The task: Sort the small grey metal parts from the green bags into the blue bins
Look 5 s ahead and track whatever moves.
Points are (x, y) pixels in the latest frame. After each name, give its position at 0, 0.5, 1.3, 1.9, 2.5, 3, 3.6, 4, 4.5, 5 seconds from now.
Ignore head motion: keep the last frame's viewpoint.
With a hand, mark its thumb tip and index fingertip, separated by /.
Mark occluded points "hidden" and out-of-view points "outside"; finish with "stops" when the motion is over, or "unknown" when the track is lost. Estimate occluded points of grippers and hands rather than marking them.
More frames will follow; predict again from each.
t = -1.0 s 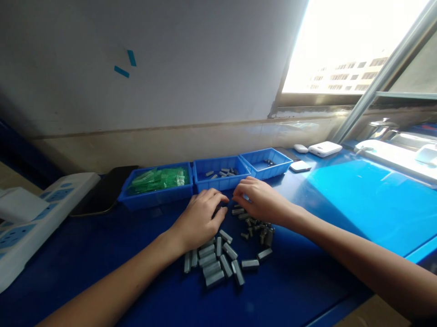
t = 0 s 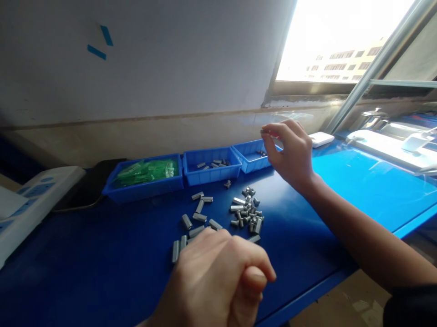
small metal screw: (227, 184) (228, 188) (219, 194) hidden hidden hidden hidden hidden hidden hidden
left hand: (262, 292)/(265, 286) (281, 315)/(265, 310) (269, 292)/(261, 292) (269, 291)/(263, 290) (269, 292)/(262, 288) (270, 295)/(265, 290) (270, 295)/(262, 289) (266, 293)/(263, 289) (256, 272)/(260, 265) (229, 236)/(239, 231)
right hand: (259, 146)/(254, 143) (227, 192)/(224, 190) (225, 190)/(220, 182) (254, 170)/(249, 161) (247, 187)/(243, 193) (246, 186)/(242, 185) (246, 193)/(242, 197) (247, 170)/(243, 174) (252, 197)/(238, 192) (250, 198)/(247, 204)

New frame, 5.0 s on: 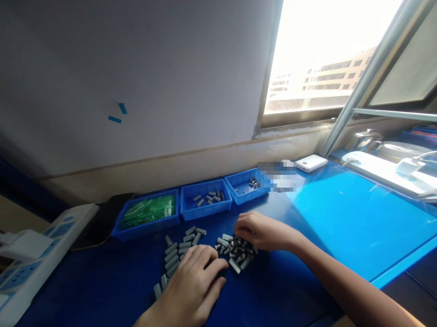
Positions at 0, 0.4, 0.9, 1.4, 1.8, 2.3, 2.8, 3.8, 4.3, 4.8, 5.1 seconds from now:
small metal screw: hidden hidden (264, 248) (258, 235) (253, 227) hidden hidden hidden hidden hidden hidden
left hand: (218, 276)/(228, 271) (217, 281)/(227, 272) (215, 278)/(227, 270) (216, 277)/(227, 269) (217, 277)/(227, 269) (215, 276)/(226, 268) (216, 277)/(228, 268) (216, 278)/(229, 268) (215, 278)/(229, 266) (216, 276)/(226, 262) (217, 276)/(225, 253)
right hand: (239, 235)/(238, 240) (234, 233)/(233, 238) (257, 190)/(253, 180) (261, 244)/(249, 240) (260, 230)/(251, 231) (245, 237)/(231, 238) (243, 223)/(233, 216) (228, 227)/(230, 229) (227, 251)/(223, 250) (225, 250)/(217, 252) (255, 186)/(250, 177)

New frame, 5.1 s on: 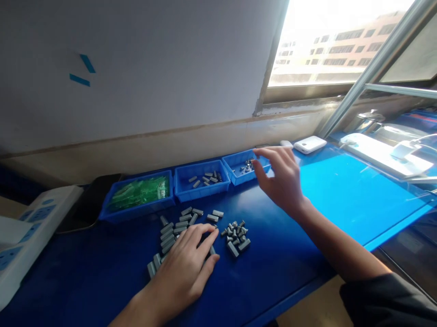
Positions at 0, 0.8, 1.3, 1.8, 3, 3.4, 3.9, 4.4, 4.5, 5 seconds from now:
small metal screw: hidden hidden (218, 224) hidden (232, 218) hidden hidden hidden hidden hidden
left hand: (214, 255)/(222, 234) (217, 241)/(224, 233) (217, 226)/(222, 222) unknown
right hand: (256, 168)/(251, 159) (249, 180)/(243, 176) (237, 221)/(233, 219) (268, 192)/(258, 194) (239, 223)/(237, 221) (257, 175)/(257, 171) (229, 223)/(224, 224) (237, 220)/(232, 219) (237, 218)/(234, 220) (253, 179)/(250, 168)

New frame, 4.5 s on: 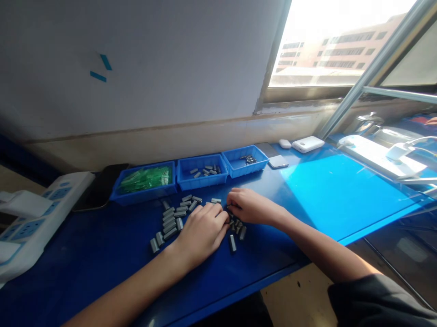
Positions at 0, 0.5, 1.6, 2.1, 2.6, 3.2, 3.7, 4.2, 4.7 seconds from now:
small metal screw: hidden hidden hidden hidden hidden (229, 213) (215, 201) (252, 165) hidden
left hand: (225, 223)/(224, 225) (226, 218)/(225, 219) (219, 212)/(219, 214) (230, 223)/(231, 224) (219, 214)/(222, 209) (224, 215)/(227, 215) (212, 203)/(209, 192) (227, 217)/(238, 208) (225, 218)/(228, 211)
right hand: (231, 206)/(228, 207) (246, 169)/(244, 159) (232, 214)/(231, 217) (257, 161)/(257, 158) (230, 222)/(231, 223) (262, 157)/(261, 149) (218, 206)/(215, 207) (252, 164)/(254, 163) (238, 204)/(231, 205)

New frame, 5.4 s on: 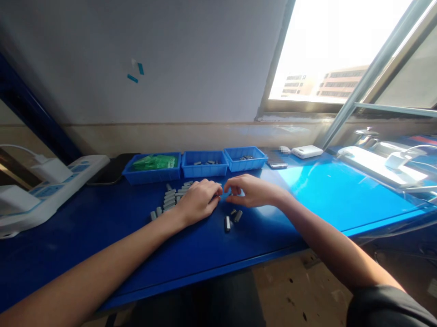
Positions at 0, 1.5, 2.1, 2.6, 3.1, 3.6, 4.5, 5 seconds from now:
left hand: (219, 198)/(221, 198) (230, 205)/(229, 200) (204, 186)/(204, 188) (204, 187)/(202, 183) (188, 186)/(194, 183) (192, 178)/(191, 158) (186, 186)/(186, 185) (184, 190)/(184, 188)
right hand: (228, 196)/(226, 193) (244, 146)/(244, 142) (231, 212)/(225, 206) (246, 209)/(241, 207) (247, 145)/(244, 142) (196, 183)/(192, 173) (203, 184)/(204, 177) (198, 190)/(196, 183)

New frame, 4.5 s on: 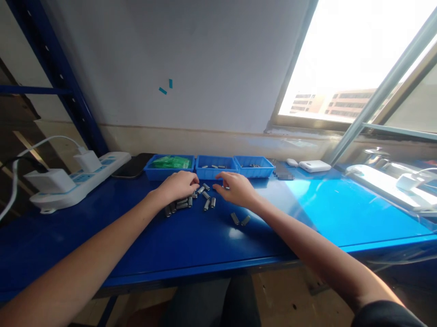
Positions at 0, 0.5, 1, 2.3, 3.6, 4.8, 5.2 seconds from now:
grey metal hex spacer: hidden (206, 188) (227, 165) hidden hidden hidden hidden
left hand: (199, 186)/(198, 186) (197, 190)/(196, 189) (210, 184)/(208, 180) (209, 195)/(208, 194) (215, 177)/(209, 175) (213, 178)/(210, 178) (216, 202)/(211, 201)
right hand: (215, 185)/(216, 179) (211, 191)/(209, 184) (229, 167)/(229, 166) (221, 179)/(222, 173) (218, 183)/(216, 181) (232, 164)/(234, 168) (222, 184)/(224, 178)

